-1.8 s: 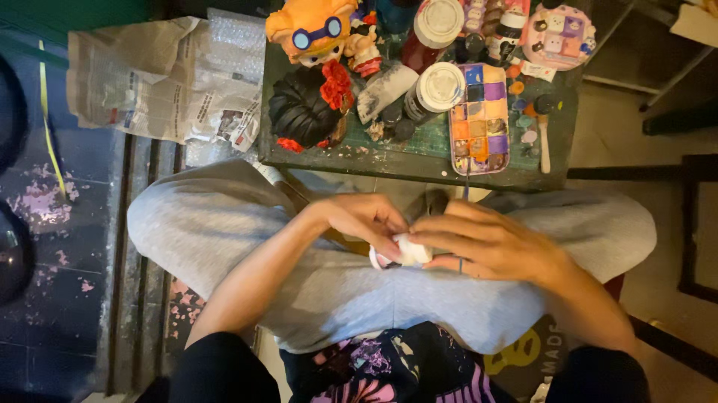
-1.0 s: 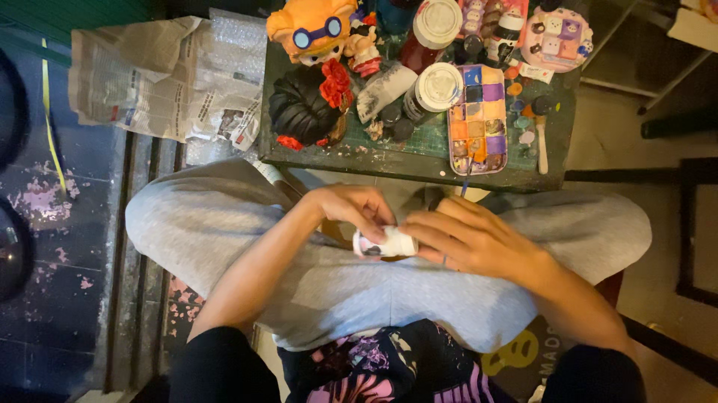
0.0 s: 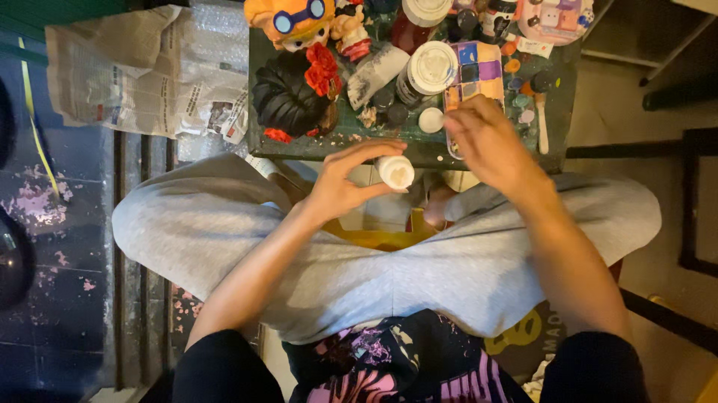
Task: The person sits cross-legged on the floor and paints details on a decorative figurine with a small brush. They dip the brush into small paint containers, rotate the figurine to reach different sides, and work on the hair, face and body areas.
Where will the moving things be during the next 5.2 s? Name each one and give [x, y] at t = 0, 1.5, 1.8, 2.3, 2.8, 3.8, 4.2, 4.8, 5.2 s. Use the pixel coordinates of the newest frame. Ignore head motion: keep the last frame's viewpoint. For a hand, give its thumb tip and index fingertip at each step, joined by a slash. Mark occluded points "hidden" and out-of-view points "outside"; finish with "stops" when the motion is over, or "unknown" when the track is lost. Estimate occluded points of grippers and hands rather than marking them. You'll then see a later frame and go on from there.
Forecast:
small white paint jar: [394, 171] [419, 192] [416, 188] [412, 172] [413, 147] [425, 122] stops
thin blue paintbrush: hidden [464, 221] [533, 198] [565, 192] [570, 176] [547, 348] [535, 280] [521, 207] outside
black-haired figurine with red roses: [294, 94] [294, 94] [294, 94] [294, 94] [294, 94] [294, 94] [294, 94] [315, 95] [310, 93]
left hand: [397, 190]/[398, 152] [414, 208]/[419, 172] [414, 205]/[414, 168] [414, 189]/[408, 154] [423, 159]/[409, 129] [379, 159]/[368, 151] [323, 143]/[320, 144] [342, 126]/[302, 48] [341, 124]/[306, 48]
right hand: [446, 130]/[448, 112] [441, 237]/[455, 214] [613, 194]/[569, 187] [678, 177]/[598, 198] [659, 158]/[601, 184] outside/[648, 400] unknown

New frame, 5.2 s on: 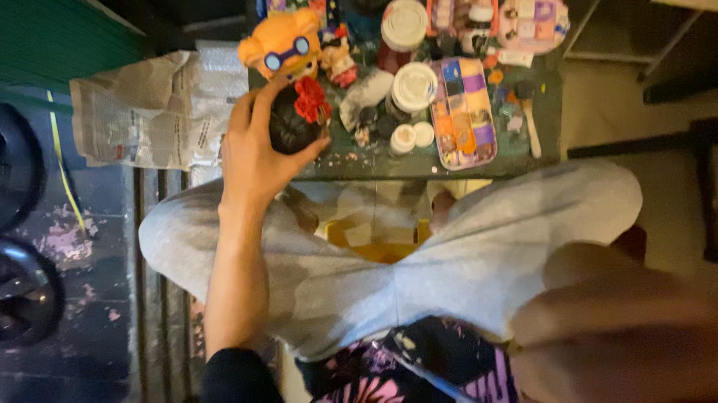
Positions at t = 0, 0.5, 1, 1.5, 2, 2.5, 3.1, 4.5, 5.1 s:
thin blue paintbrush: [432, 378] [471, 289] [497, 228] [516, 183] [468, 254] [515, 241] [479, 249] stops
black-haired figurine with red roses: [297, 116] [299, 110] [297, 106] [362, 179] [396, 197] [411, 193] stops
left hand: [321, 141]/[281, 77] [324, 138]/[283, 71] [318, 130]/[274, 67] [333, 154]/[330, 113] [380, 184]/[367, 156] [385, 189]/[364, 166] [389, 198]/[358, 170] stops
right hand: [529, 355]/[529, 335] outside/[596, 356] outside/[559, 267] [548, 194]/[520, 186] [472, 272]/[464, 239] [520, 271]/[498, 237] [488, 282]/[471, 242] [479, 272]/[467, 238] [483, 274]/[469, 239]

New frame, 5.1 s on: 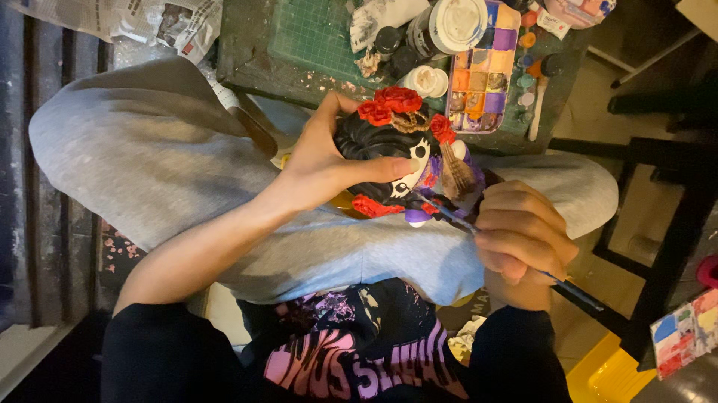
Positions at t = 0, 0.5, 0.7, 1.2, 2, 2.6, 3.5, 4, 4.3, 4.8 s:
thin blue paintbrush: [505, 249] [562, 268] [556, 270] [552, 266] [527, 246] stops
black-haired figurine with red roses: [408, 160] [393, 175] [382, 210] [399, 192] [411, 181] stops
left hand: [401, 168]/[369, 119] [391, 173]/[379, 114] [387, 198]/[388, 147] [397, 184]/[392, 126] [402, 198]/[392, 117] stops
right hand: [506, 278]/[486, 232] [624, 320]/[574, 263] [613, 328]/[564, 270] [592, 308]/[556, 258] [559, 270]/[527, 240] [552, 271]/[518, 237] [547, 265]/[520, 237] [541, 267]/[511, 233] [538, 261]/[510, 233] [537, 261]/[511, 234]

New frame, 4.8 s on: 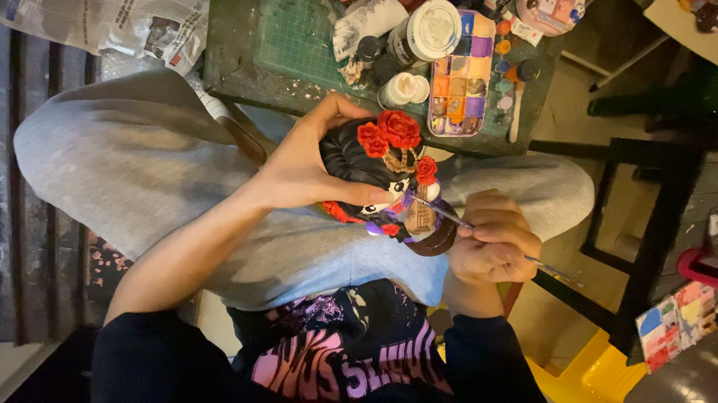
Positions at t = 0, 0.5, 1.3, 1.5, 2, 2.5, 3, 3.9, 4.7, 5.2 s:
right hand: [506, 253]/[484, 229] [503, 255]/[484, 231] [507, 257]/[483, 230] [510, 259]/[483, 232] [527, 271]/[502, 238] [511, 256]/[488, 224] stops

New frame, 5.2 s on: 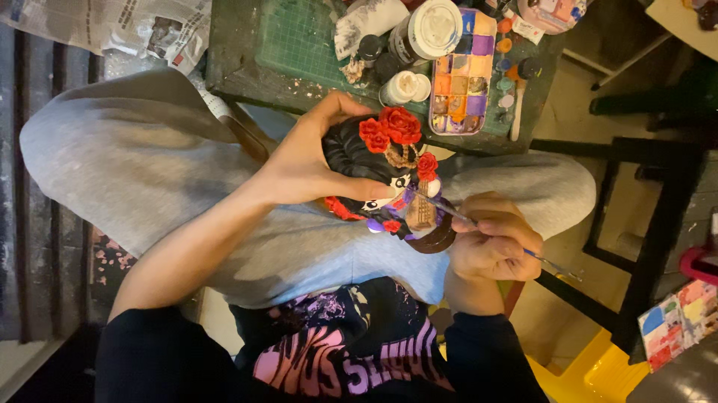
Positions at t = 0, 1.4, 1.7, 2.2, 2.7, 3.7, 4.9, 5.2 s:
thin blue paintbrush: [496, 235] [534, 139] outside [685, 136] [651, 213] [634, 217] [694, 168] [696, 168]
black-haired figurine with red roses: [389, 179] [402, 90] outside [478, 11] [483, 30] [481, 33] stops
left hand: [382, 194]/[371, 120] [374, 80]/[354, 6] outside outside outside outside [448, 43]/outside [449, 44]/outside
right hand: [511, 250]/[485, 222] [571, 144]/[534, 120] outside outside/[668, 106] [687, 271]/[632, 179] [659, 279]/[603, 180] outside/[673, 142] outside/[675, 142]

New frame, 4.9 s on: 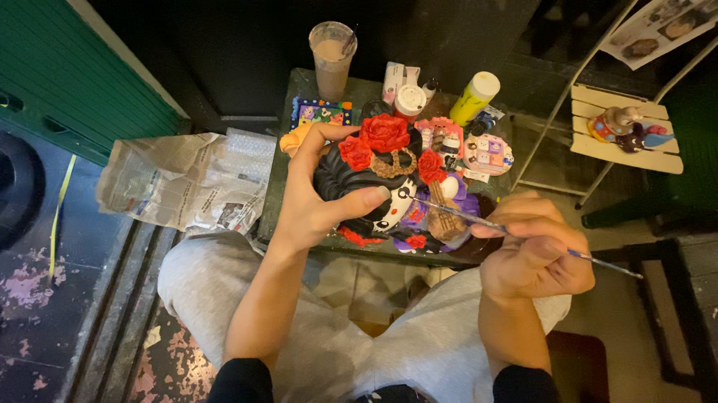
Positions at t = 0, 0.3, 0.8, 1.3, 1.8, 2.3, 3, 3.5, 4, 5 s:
thin blue paintbrush: [523, 236] [522, 236] [524, 238] [524, 238] [549, 258] [521, 309] [507, 329] [509, 319] [542, 305] [462, 260]
black-haired figurine with red roses: [397, 191] [398, 191] [397, 192] [398, 192] [402, 191] [365, 217] [360, 228] [339, 203] [324, 209] [321, 201]
left hand: [380, 196]/[358, 138] [380, 196]/[359, 136] [381, 197]/[360, 137] [381, 197]/[362, 137] [374, 205]/[361, 131] [364, 195]/[360, 148] [371, 213]/[366, 168] [354, 187]/[340, 136] [318, 184]/[323, 142] [324, 185]/[302, 116]
right hand: [555, 250]/[517, 226] [552, 247]/[517, 226] [554, 250]/[520, 225] [553, 251]/[517, 226] [584, 285]/[543, 247] [587, 348]/[522, 303] [552, 368]/[498, 320] [542, 344]/[497, 311] [595, 323]/[538, 290] [493, 242]/[471, 257]

